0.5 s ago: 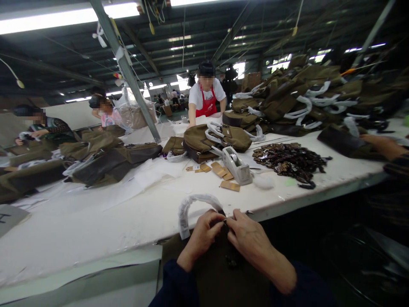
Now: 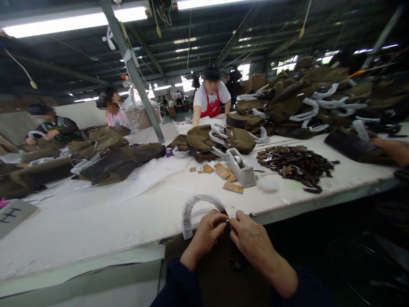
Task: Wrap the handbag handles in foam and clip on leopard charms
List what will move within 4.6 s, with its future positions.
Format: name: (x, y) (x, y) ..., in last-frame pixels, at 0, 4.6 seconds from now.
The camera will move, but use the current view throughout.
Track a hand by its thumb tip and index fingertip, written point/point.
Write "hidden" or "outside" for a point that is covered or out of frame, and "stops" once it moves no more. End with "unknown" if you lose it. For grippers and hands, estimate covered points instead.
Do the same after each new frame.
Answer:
olive handbag with foam-wrapped handles: (220, 269) (217, 255)
leopard charm with dark strap: (234, 251) (238, 241)
right hand: (236, 228)/(232, 227) (243, 236)/(239, 233)

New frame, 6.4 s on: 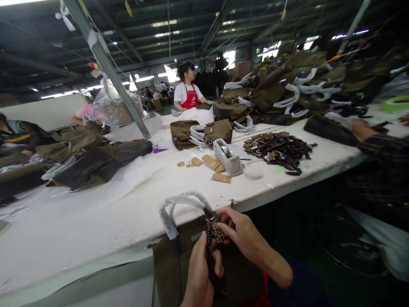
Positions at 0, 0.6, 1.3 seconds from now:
leopard charm with dark strap: (215, 235) (215, 241) (212, 246)
right hand: (220, 225)/(218, 220) (214, 226)/(213, 217) (220, 246)/(216, 248)

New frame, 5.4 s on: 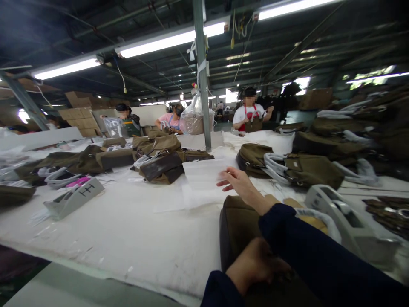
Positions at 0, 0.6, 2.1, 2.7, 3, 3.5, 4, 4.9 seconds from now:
olive handbag with foam-wrapped handles: (259, 239) hidden (281, 257) (280, 264) (262, 245) stops
leopard charm with dark strap: hidden hidden (309, 250) (322, 256) (311, 278) (299, 277) (290, 274) (283, 268)
white foam sheet: (204, 173) (315, 305) outside (283, 274) (290, 290) (283, 280) (283, 280) (274, 276)
right hand: (221, 174)/(222, 177) outside outside (326, 301)/outside (332, 299)/outside (327, 257)/(333, 276) (323, 253)/(330, 264) (292, 278)/(281, 261)

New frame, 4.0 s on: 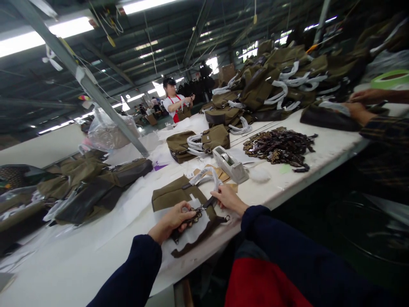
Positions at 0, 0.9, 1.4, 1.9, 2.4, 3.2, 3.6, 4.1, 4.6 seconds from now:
white foam sheet: (185, 225) (181, 228) (180, 219) (181, 218) (179, 216) (178, 219) (179, 218) (179, 224) (174, 222)
left hand: (199, 211)/(191, 211) (187, 218)/(190, 218) (185, 219)/(188, 226) (177, 214)/(184, 211) (187, 224)/(195, 219) (186, 225)/(194, 224) (186, 219)/(192, 212) (189, 219)/(190, 224) (189, 215)/(191, 220)
right hand: (213, 192)/(217, 196) (193, 220)/(188, 215) (191, 213)/(194, 214) (191, 213)/(193, 214) (193, 213)/(191, 207) (191, 215)/(192, 216) (192, 218)/(192, 220) (197, 243)/(194, 234) (196, 232)/(193, 216)

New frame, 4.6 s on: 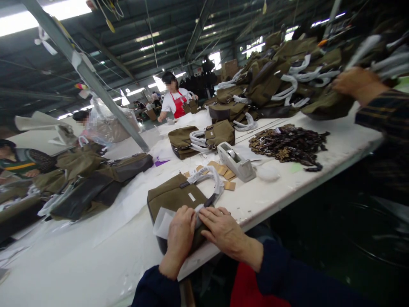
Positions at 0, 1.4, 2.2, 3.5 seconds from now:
left hand: (194, 214)/(196, 220) (199, 213)/(204, 212) (194, 218)/(202, 215) (193, 220)/(201, 218)
right hand: (202, 234)/(198, 216) (208, 212)/(200, 204) (246, 161)/(243, 162) (213, 188)/(217, 192)

